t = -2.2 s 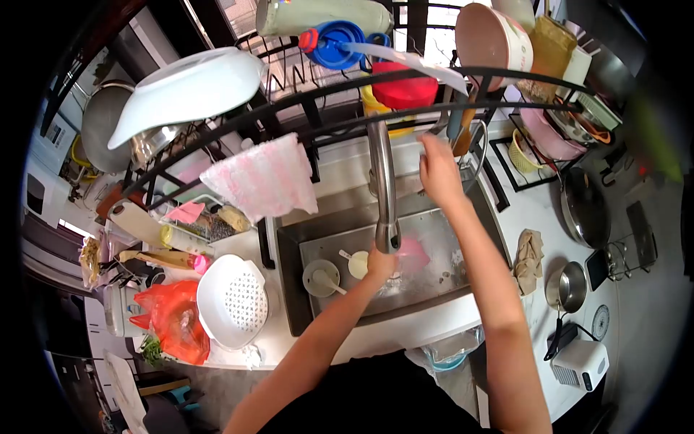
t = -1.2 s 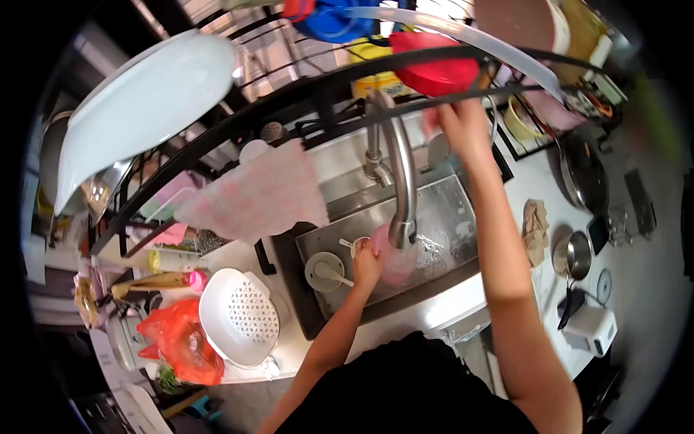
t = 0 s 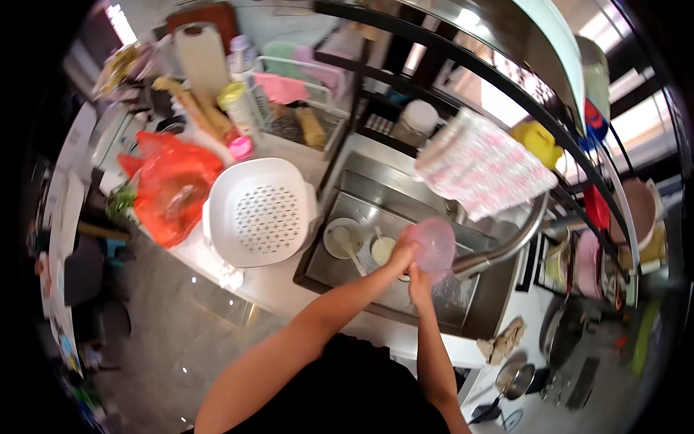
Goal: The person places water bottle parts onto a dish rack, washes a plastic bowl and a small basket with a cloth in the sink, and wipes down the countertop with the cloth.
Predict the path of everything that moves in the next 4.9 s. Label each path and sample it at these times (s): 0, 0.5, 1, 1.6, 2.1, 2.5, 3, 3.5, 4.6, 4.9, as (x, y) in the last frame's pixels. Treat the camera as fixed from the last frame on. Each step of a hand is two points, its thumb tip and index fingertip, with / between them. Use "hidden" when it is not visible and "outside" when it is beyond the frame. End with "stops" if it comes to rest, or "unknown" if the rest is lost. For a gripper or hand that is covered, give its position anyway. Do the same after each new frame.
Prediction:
translucent pink plastic bowl: (430, 247) (444, 282) (444, 282) (480, 277) (504, 309) (453, 285) (437, 267) (431, 288) (442, 281) (448, 288)
left hand: (418, 246)/(416, 229) (423, 253)/(420, 243) (410, 253)/(416, 261) (445, 262)/(434, 258) (438, 266)/(431, 262) (438, 265)/(431, 265) (414, 238)/(418, 245) (424, 254)/(423, 248) (434, 246)/(434, 247) (435, 266)/(434, 266)
right hand: (414, 266)/(407, 266) (420, 257)/(435, 245) (414, 269)/(413, 267) (460, 287)/(459, 287) (495, 314)/(492, 314) (439, 296)/(438, 293) (417, 273)/(418, 262) (416, 289)/(418, 287) (416, 302)/(419, 286) (442, 266)/(437, 258)

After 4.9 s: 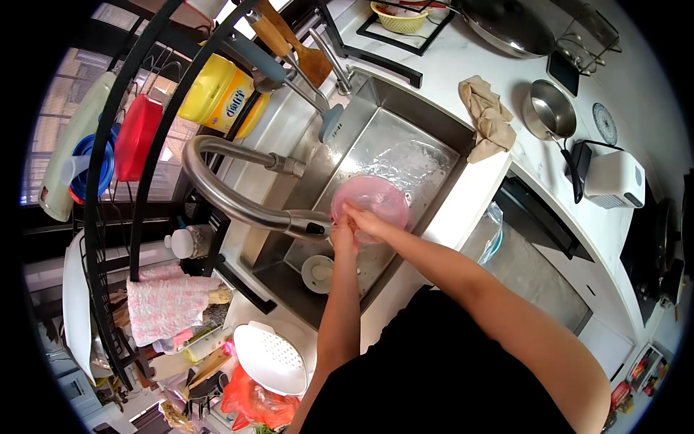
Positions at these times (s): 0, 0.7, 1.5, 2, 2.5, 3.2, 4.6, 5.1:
translucent pink plastic bowl: (371, 205) (346, 214) (376, 192) (389, 169) (417, 180) (402, 182) (389, 164) (360, 143)
beige cloth: (487, 117) (487, 117) (484, 108) (476, 159) (462, 159) (408, 176) (430, 146) (409, 187)
left hand: (345, 213)/(346, 211) (359, 224)/(341, 217) (389, 220)/(366, 195) (389, 198)/(359, 170) (391, 218)/(421, 197) (398, 194)/(383, 161) (341, 157)/(332, 152) (370, 166)/(374, 155)
right hand: (339, 213)/(337, 208) (315, 185)/(324, 170) (471, 119)/(474, 94) (498, 143)/(484, 139) (496, 138)/(469, 136) (415, 205)/(409, 184) (431, 158)/(436, 126) (422, 199)/(416, 170)

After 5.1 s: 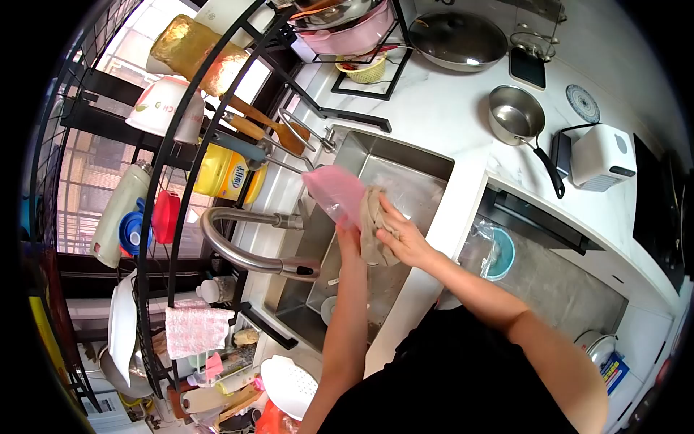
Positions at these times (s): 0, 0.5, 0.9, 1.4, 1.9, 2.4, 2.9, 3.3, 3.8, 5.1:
translucent pink plastic bowl: (337, 195) (327, 221) (353, 220) (374, 214) (376, 226) (366, 215) (376, 246) (378, 252) (362, 227) (383, 247)
beige cloth: (375, 226) (401, 226) (378, 182) (434, 203) (382, 210) (390, 218) (365, 215) (392, 221) (395, 214) (391, 220)
left hand: (348, 213)/(352, 203) (341, 218)/(348, 198) (359, 221)/(360, 213) (349, 229)/(334, 224) (345, 238)/(337, 224) (339, 232)/(325, 217) (357, 233)/(351, 215) (354, 241)/(354, 223) (340, 242)/(334, 249) (385, 223)/(372, 204)
right hand: (377, 234)/(373, 211) (347, 198)/(337, 202) (369, 190)/(357, 181) (449, 169)/(426, 179) (394, 229)/(387, 222) (349, 239)/(337, 223) (376, 217)/(359, 207) (385, 219)/(373, 203) (396, 202)/(401, 183) (393, 203)/(383, 193)

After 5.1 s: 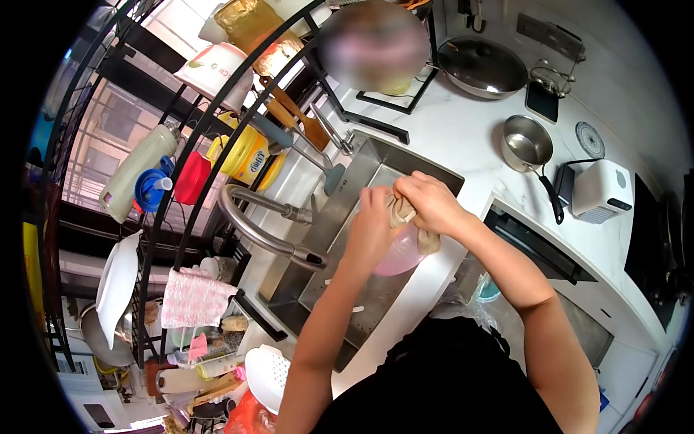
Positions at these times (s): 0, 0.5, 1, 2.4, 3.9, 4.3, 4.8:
translucent pink plastic bowl: (398, 242) (379, 209) (378, 201) (414, 206) (389, 211) (394, 206) (399, 206)
beige cloth: (410, 217) (416, 204) (413, 193) (437, 254) (477, 138) stops
small yellow basket with garlic: (395, 87) (395, 87) (395, 87) (395, 87) (394, 65) (404, 85) (397, 188)
left hand: (402, 221)/(394, 200) (345, 222)/(336, 231) (345, 198)/(339, 210) (410, 204)/(401, 189) (376, 224)/(365, 223) (367, 217)/(368, 218) (370, 213)/(380, 201)
right hand: (411, 203)/(405, 193) (421, 198)/(434, 184) (412, 190)/(429, 173) (420, 180)/(407, 184) (397, 87)/(404, 84) (429, 124)/(433, 118) (434, 200)/(431, 179)

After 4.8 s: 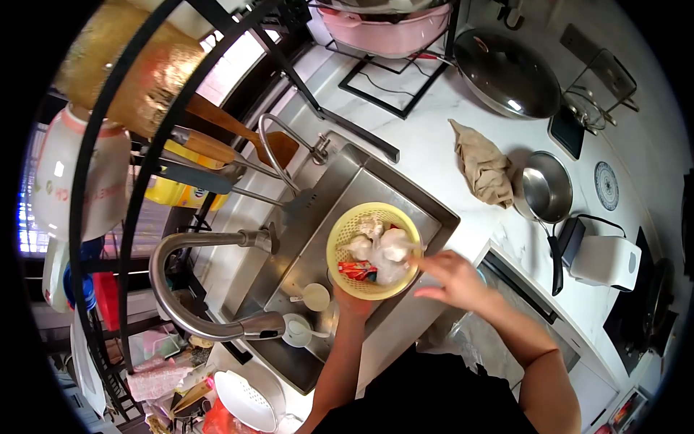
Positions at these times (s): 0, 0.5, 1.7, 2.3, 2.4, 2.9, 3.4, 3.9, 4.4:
translucent pink plastic bowl: (376, 247) (382, 247) (401, 217) (433, 170) (433, 147) (426, 130) (434, 150) hidden hidden
beige cloth: (483, 165) (435, 138) (472, 193) (475, 186) (475, 186) (475, 186) (475, 186) (475, 186) (462, 141)
small yellow basket with garlic: (374, 251) (358, 277) (367, 248) (441, 125) (440, 107) (438, 90) (430, 111) (388, 68) (385, 64)
left hand: (338, 266)/(352, 249) (320, 290)/(334, 274) (319, 261)/(336, 240) (389, 116)/(408, 118) (386, 99)/(411, 100) (389, 87)/(407, 92) (408, 117)/(391, 113) (399, 179)/(381, 163) (390, 288)/(387, 275)
right hand: (419, 287)/(421, 259) (424, 91)/(422, 81) (462, 227)/(453, 228) (478, 133)/(469, 127) (473, 122)/(468, 113) (465, 108)/(464, 97) (457, 125)/(461, 117) (414, 60)/(425, 63) (472, 138)/(475, 120)

